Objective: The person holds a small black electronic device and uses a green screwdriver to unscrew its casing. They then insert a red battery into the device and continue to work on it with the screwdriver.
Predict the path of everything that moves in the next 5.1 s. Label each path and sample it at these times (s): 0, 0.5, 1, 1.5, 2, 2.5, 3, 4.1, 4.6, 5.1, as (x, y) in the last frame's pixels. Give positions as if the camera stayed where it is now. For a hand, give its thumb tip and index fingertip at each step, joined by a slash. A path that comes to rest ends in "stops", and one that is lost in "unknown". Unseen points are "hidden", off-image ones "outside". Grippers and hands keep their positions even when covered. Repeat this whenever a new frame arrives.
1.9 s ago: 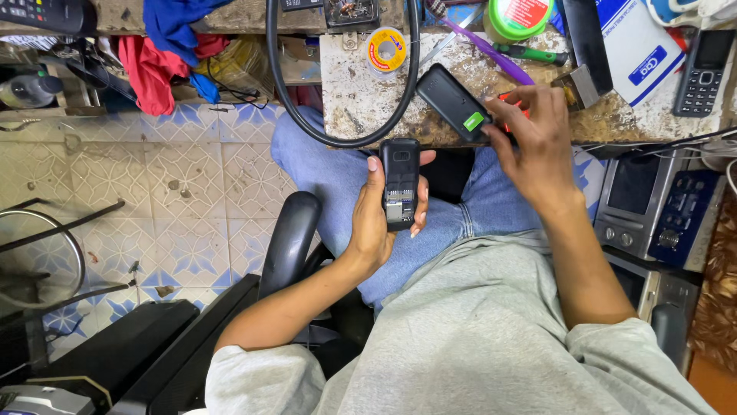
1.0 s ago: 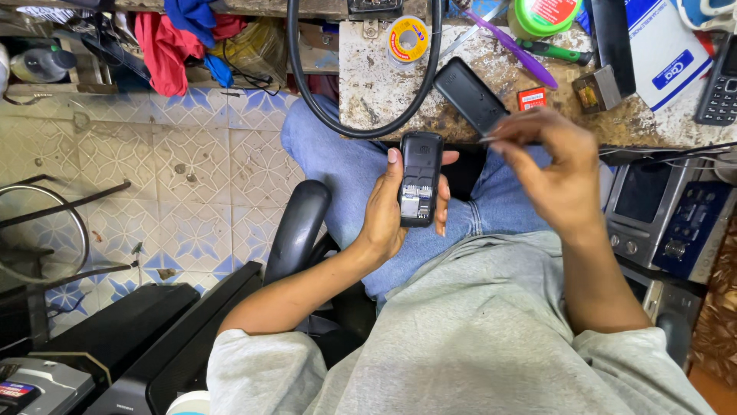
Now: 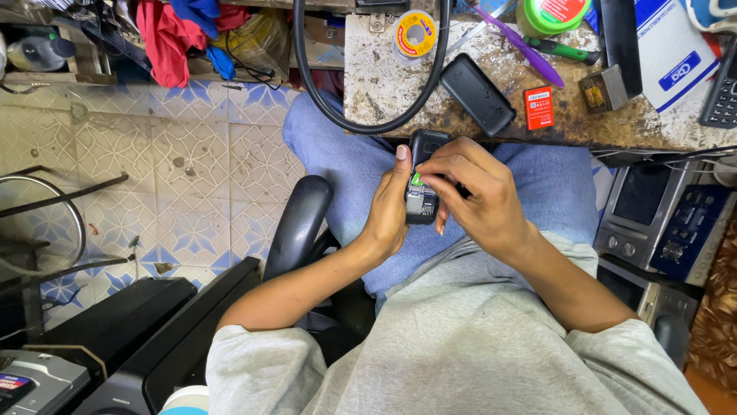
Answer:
small black phone without back cover: (424, 176) (420, 176) (418, 173) (403, 162) (411, 169) (414, 171) (412, 168) (413, 169) (413, 161) (411, 162)
green SIM card: (416, 179) (411, 178) (411, 174) (395, 168) (404, 175) (407, 179) (404, 179) (404, 183) (407, 171) (405, 171)
left hand: (405, 159)/(445, 190) (401, 151)/(432, 180) (398, 145)/(445, 173) (369, 145)/(428, 142) (385, 148)/(429, 168) (392, 151)/(426, 183) (392, 141)/(432, 171) (385, 148)/(434, 150) (396, 145)/(445, 137) (392, 145)/(442, 137)
right hand: (432, 181)/(422, 177) (429, 184)/(418, 174) (423, 187)/(413, 173) (403, 214)/(396, 183) (413, 185)/(408, 171) (418, 181)/(413, 176) (407, 189)/(405, 172) (407, 196)/(409, 176) (587, 85)/(587, 75) (526, 129)/(551, 92)

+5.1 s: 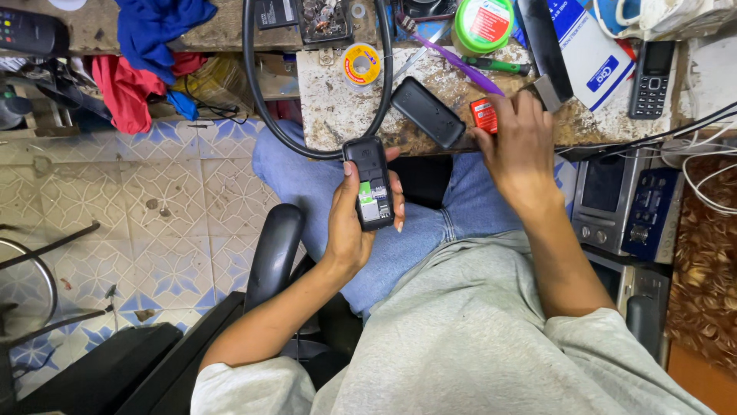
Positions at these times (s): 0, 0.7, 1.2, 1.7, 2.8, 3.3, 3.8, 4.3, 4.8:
red phone battery: (484, 115) (477, 140) (411, 192) (391, 197) (368, 209) (373, 200) (372, 196) stops
green screwdriver: (491, 65) (491, 65) (491, 65) (491, 65) (491, 65) (492, 64) (509, 69) (491, 128) (492, 131)
left hand: (349, 170)/(397, 157) (357, 176)/(404, 162) (357, 175)/(404, 163) (357, 176)/(406, 165) (347, 166)/(397, 188) (375, 177)/(398, 158) (374, 173)/(401, 161) (374, 174)/(399, 160) (370, 173)/(396, 158)
right hand: (476, 140)/(492, 105) (486, 148)/(478, 135) (427, 201)/(427, 187) (412, 212)/(409, 190) (378, 218)/(365, 198) (512, 70)/(505, 61) (525, 78)/(526, 72) (507, 138)/(505, 136) (507, 138)/(508, 138)

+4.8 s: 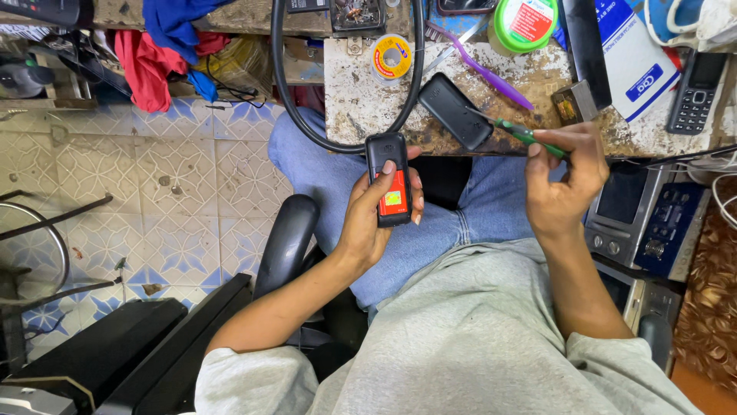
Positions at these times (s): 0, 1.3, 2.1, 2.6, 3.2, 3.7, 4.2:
small black phone without back cover: (389, 179) (373, 173) (369, 170) (376, 169) stops
red phone battery: (393, 194) (378, 185) stops
green screwdriver: (523, 136) (462, 196) (460, 220) (457, 223) (446, 219) (451, 216) (451, 210)
left hand: (392, 171)/(420, 157) (407, 177)/(402, 147) (394, 181)/(393, 140) (400, 193)/(403, 136) (408, 197)/(408, 139) (404, 194)/(403, 138) (404, 193)/(402, 138)
right hand: (539, 145)/(540, 145) (488, 222)/(490, 212) (487, 239)/(486, 232) (484, 243)/(482, 236) (472, 233)/(465, 232) (461, 229)/(465, 207) (460, 223)/(469, 211)

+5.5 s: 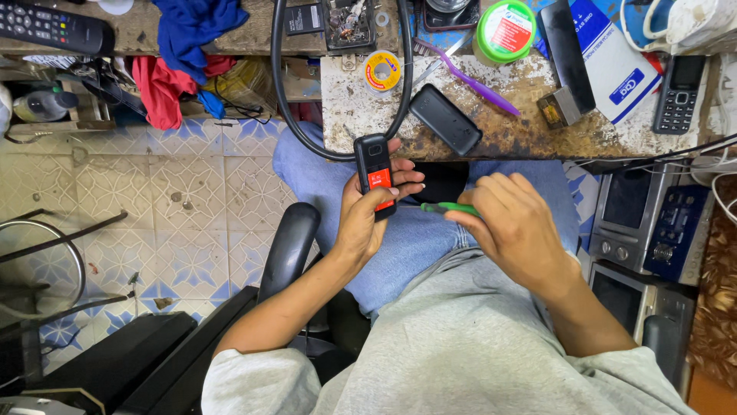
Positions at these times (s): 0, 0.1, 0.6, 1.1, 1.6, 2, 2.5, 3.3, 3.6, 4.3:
small black phone without back cover: (375, 176) (376, 176) (376, 176) (371, 176) (360, 178) (347, 178) (349, 181) (354, 183) (362, 184) (354, 173)
red phone battery: (380, 188) (380, 188) (379, 188) (377, 185) (365, 193) (353, 191) (354, 194) (359, 196) (366, 195) (361, 185)
green screwdriver: (446, 207) (447, 207) (444, 209) (441, 207) (422, 210) (421, 204) (436, 189) (428, 199) (427, 206) (516, 147)
left hand: (400, 200)/(400, 150) (401, 200)/(401, 150) (400, 201)/(401, 150) (396, 198)/(397, 148) (379, 178)/(385, 146) (328, 167)/(369, 141) (334, 166)/(373, 143) (338, 170)/(377, 149) (344, 169)/(385, 151) (323, 161)/(373, 132)
right hand: (448, 221)/(460, 213) (450, 219)/(473, 213) (448, 224)/(455, 213) (450, 223)/(458, 210) (436, 229)/(445, 215) (435, 221)/(437, 202) (443, 199)/(450, 188) (439, 214)/(443, 201) (434, 228)/(442, 203) (512, 156)/(515, 150)

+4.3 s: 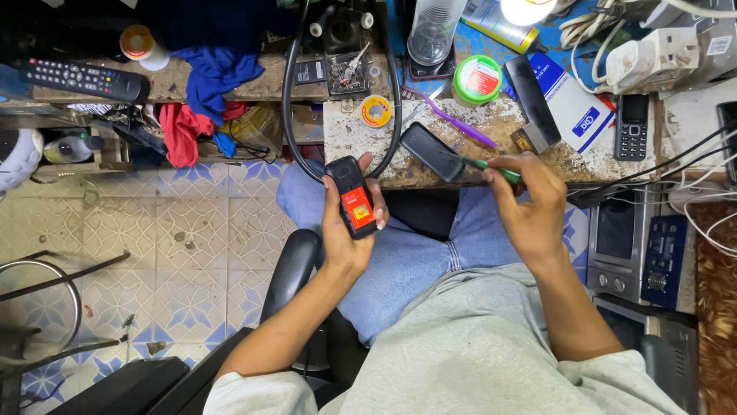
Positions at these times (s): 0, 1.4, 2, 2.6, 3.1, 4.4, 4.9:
small black phone without back cover: (352, 197) (371, 207) (372, 207) (371, 206) (372, 207) (380, 212) (372, 209)
red phone battery: (358, 207) (378, 217) (378, 218) (377, 217) (378, 218) (384, 222) (377, 218)
green screwdriver: (489, 168) (405, 230) (402, 230) (403, 229) (404, 230) (415, 225) (413, 219)
left hand: (325, 186)/(368, 162) (341, 191)/(394, 181) (342, 189)/(395, 180) (344, 188)/(395, 179) (345, 189)/(395, 181) (357, 192)/(400, 189) (348, 189)/(393, 185)
right hand: (487, 176)/(489, 170) (434, 250)/(428, 244) (430, 248)/(422, 245) (433, 247)/(424, 245) (433, 247)/(424, 246) (428, 233)/(439, 228) (424, 232)/(431, 223)

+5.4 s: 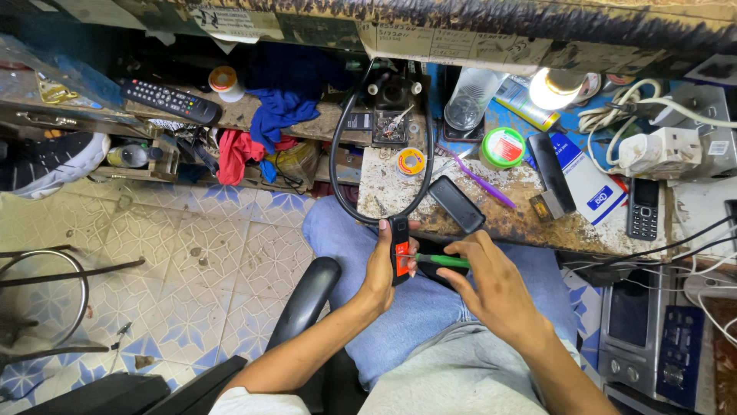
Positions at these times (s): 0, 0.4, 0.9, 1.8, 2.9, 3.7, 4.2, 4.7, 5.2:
small black phone without back cover: (400, 250) (401, 251) (400, 251) (407, 255) (423, 265) (431, 278) stops
red phone battery: (402, 258) (403, 261) (404, 260) (409, 264) (423, 275) (430, 291) stops
green screwdriver: (438, 259) (440, 260) (439, 263) (513, 230) (510, 251) (500, 269) stops
left hand: (382, 227)/(420, 232) (383, 229)/(420, 234) (383, 229)/(421, 234) (387, 228)/(431, 240) (406, 236)/(449, 234) (439, 265)/(462, 245) (440, 265)/(462, 243) (443, 268)/(461, 244) (441, 266)/(456, 240)
right hand: (441, 276)/(448, 260) (447, 271)/(453, 265) (448, 271)/(455, 271) (510, 236)/(516, 235) (525, 260)/(528, 257) (523, 284)/(520, 283) (523, 284)/(520, 283) (526, 278)/(522, 278) (522, 273)/(518, 274)

